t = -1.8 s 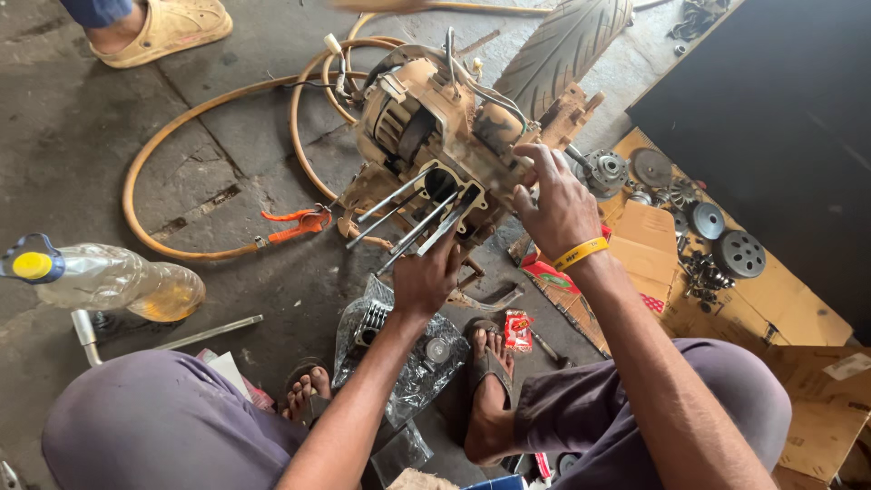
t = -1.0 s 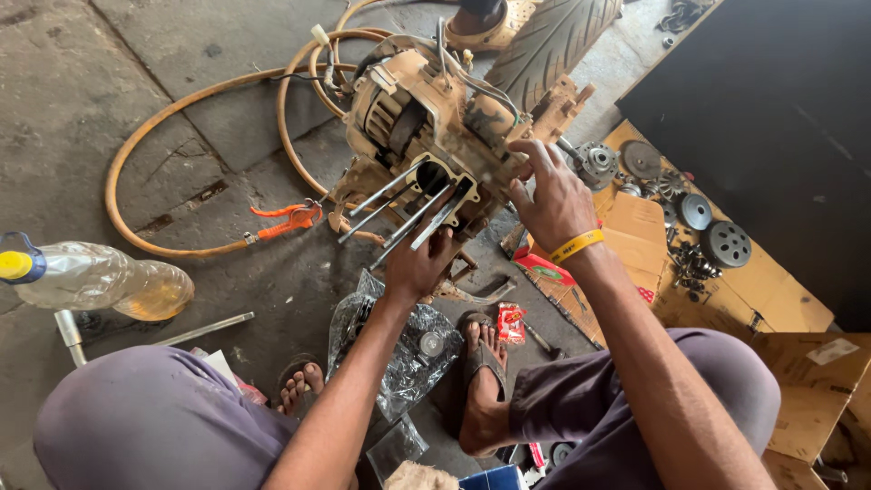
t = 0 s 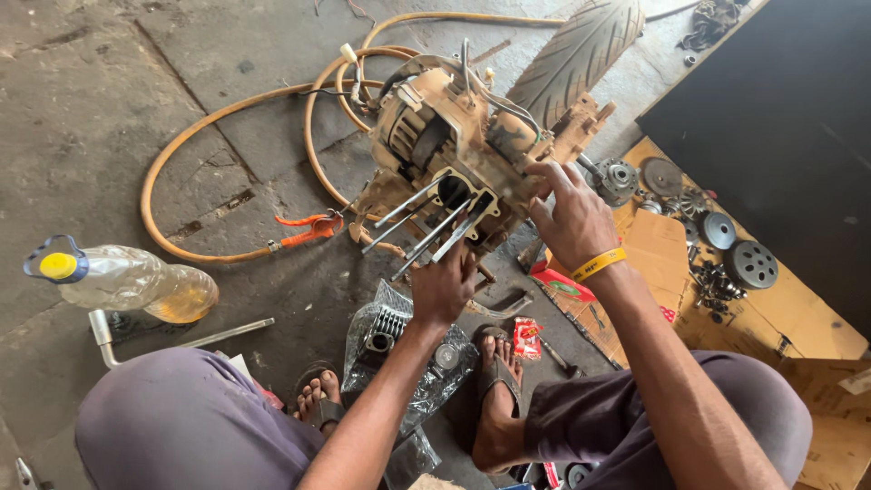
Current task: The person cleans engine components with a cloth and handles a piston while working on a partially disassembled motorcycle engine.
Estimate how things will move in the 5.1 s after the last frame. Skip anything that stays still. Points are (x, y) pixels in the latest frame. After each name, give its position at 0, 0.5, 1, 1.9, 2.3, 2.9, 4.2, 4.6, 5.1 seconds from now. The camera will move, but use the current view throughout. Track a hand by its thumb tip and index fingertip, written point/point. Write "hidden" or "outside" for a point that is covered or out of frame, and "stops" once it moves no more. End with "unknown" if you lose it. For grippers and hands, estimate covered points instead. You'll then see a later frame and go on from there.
beige cloth rag: (433, 485) (433, 485) (433, 485) (433, 485) (433, 485) hidden outside outside outside
left hand: (477, 256)/(461, 220) (445, 256)/(439, 260) (443, 259)/(442, 227) (438, 261)/(433, 246) (409, 280)/(413, 271) (438, 417)/(442, 413) (328, 474)/(337, 447) outside/(381, 477) outside/(404, 473)
right hand: (534, 202)/(532, 169) (535, 199)/(529, 171) (540, 202)/(533, 174) (490, 268)/(481, 247) (487, 272)/(471, 243) (467, 449)/(448, 428) outside outside outside/(416, 485)

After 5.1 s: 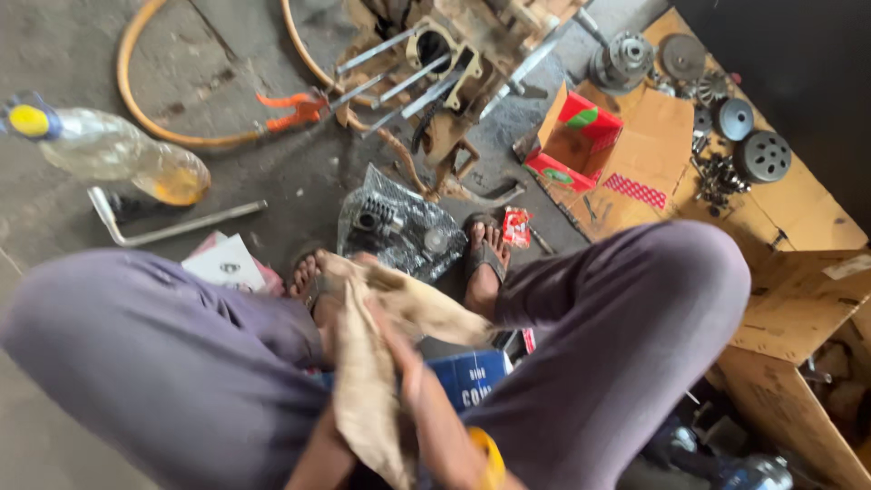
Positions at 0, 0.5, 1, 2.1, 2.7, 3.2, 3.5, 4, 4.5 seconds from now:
beige cloth rag: (374, 361) (422, 386) (358, 363) (408, 373) stops
silver piston: (437, 241) (437, 241) (437, 241) (437, 241) (453, 236) (452, 220) (475, 211) (273, 84) (197, 15)
left hand: (362, 361)/(373, 330) (365, 358)/(395, 330) (379, 395)/(354, 342) (439, 258)/(430, 236) (449, 242)/(439, 219) (453, 235)/(441, 211) (478, 222)/(470, 189) (291, 116)/(275, 39) (230, 58)/outside
right hand: (410, 383)/(377, 328) (404, 338)/(406, 308) (388, 391)/(369, 354) (720, 347)/(712, 335) (709, 308)/(714, 284) (740, 286)/(732, 278) (742, 316)/(760, 294) (429, 259)/(425, 252) (422, 264)/(413, 250)

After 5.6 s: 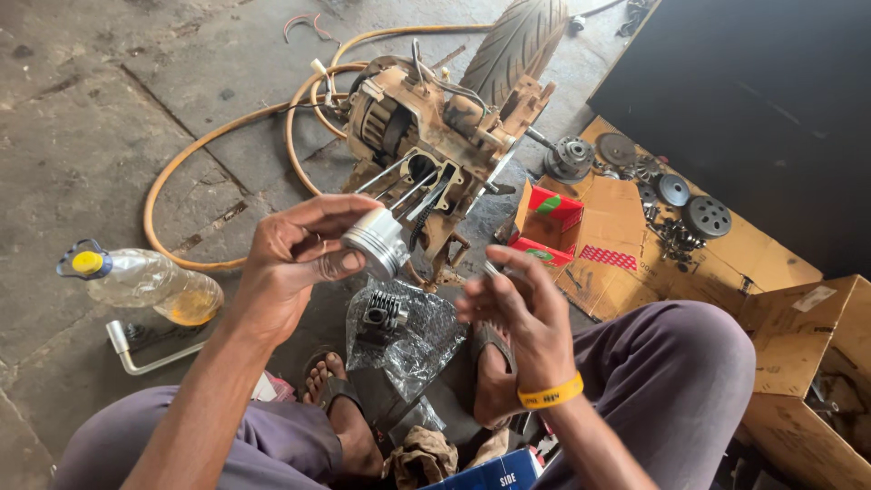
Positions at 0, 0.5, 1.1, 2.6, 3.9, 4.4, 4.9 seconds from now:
silver piston: (378, 242) (378, 246) (392, 261) (409, 299) hidden (442, 250) (334, 242)
steel piston pin: (494, 272) (448, 262) (439, 263) (437, 327) hidden (464, 263) (366, 253)
red oil can: hidden hidden hidden hidden (632, 377) (694, 423) (650, 376)
left hand: (364, 264)/(371, 205) (370, 276)/(368, 212) (384, 288)/(377, 228) (391, 322)/(410, 268) (472, 276)/(480, 238) (432, 271)/(441, 231) (328, 268)/(324, 220)
right hand: (506, 280)/(490, 257) (455, 277)/(456, 248) (442, 280)/(446, 246) (447, 360)/(428, 301) (641, 394)/(626, 391) (617, 370)/(604, 368) (624, 379)/(612, 371)

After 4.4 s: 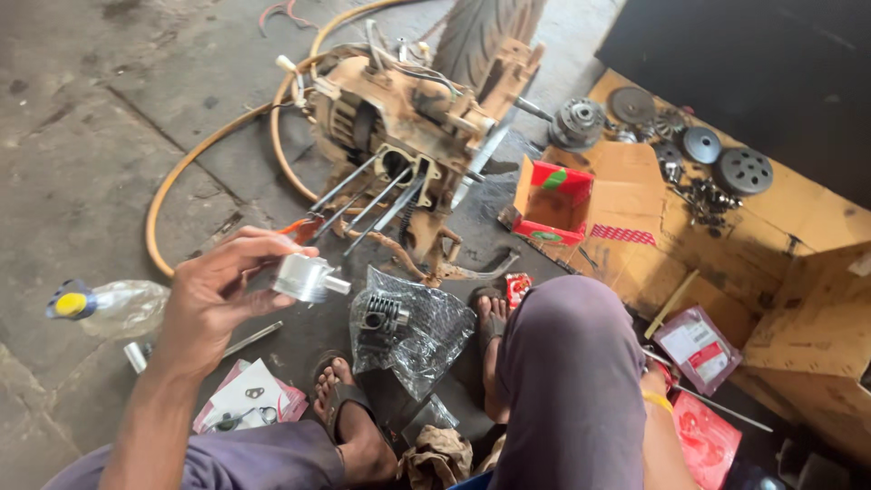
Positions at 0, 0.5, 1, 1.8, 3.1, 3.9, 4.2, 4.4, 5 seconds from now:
silver piston: (301, 278) (134, 308) (44, 314) (44, 317) (36, 316) (38, 316) (37, 316) (35, 314) (26, 317)
steel piston pin: (338, 284) (188, 309) (106, 311) (101, 315) (93, 314) (97, 313) (96, 314) (95, 313) (86, 316)
red oil can: (659, 373) (603, 340) (447, 302) (403, 286) stops
left hand: (293, 306)/(294, 256) (133, 343)/(111, 284) (48, 352)/(21, 288) (52, 351)/(17, 289) (49, 347)/(14, 287) (53, 348)/(15, 290) (50, 347)/(15, 291) (47, 347)/(15, 291) (41, 349)/(4, 291)
right hand: (578, 331)/(566, 330) (576, 349)/(565, 340) (517, 337)/(510, 321) (435, 297)/(425, 275) (454, 325)/(450, 315) stops

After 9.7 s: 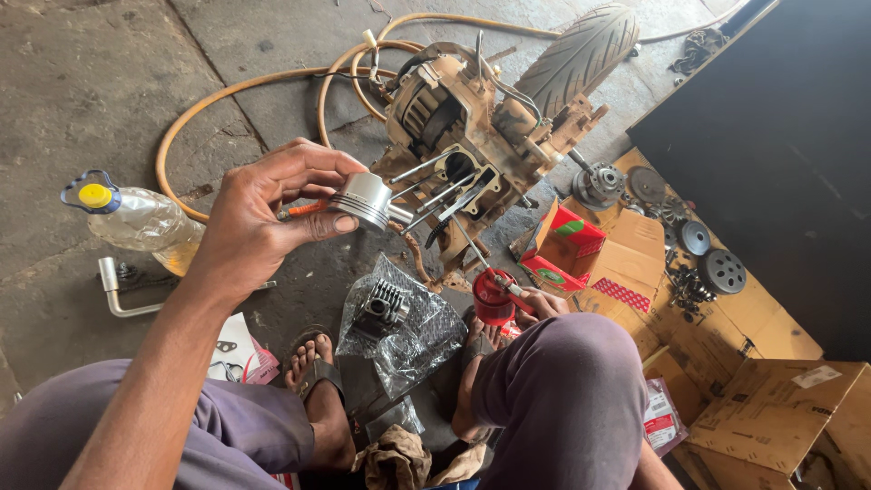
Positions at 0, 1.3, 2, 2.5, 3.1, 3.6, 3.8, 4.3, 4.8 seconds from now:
silver piston: (362, 201) (359, 205) (354, 163) (329, 91) (373, 49) (361, 49) stops
steel piston pin: (400, 215) (397, 219) (393, 178) (369, 96) (404, 52) (391, 52) stops
red oil can: (495, 295) (495, 297) (527, 314) (520, 321) (399, 287) (397, 253) (400, 244) (406, 244) (407, 246)
left hand: (358, 228)/(361, 177) (353, 231)/(356, 181) (346, 193)/(346, 143) (331, 124)/(315, 62) (377, 75)/(362, 16) (367, 78)/(351, 21) stops
right hand: (533, 348)/(528, 329) (534, 345)/(531, 323) (558, 338)/(550, 304) (544, 297)/(522, 308) (424, 288)/(407, 301) (409, 264)/(394, 269) (411, 254)/(398, 258) (415, 252)/(404, 251) (421, 249)/(404, 254)

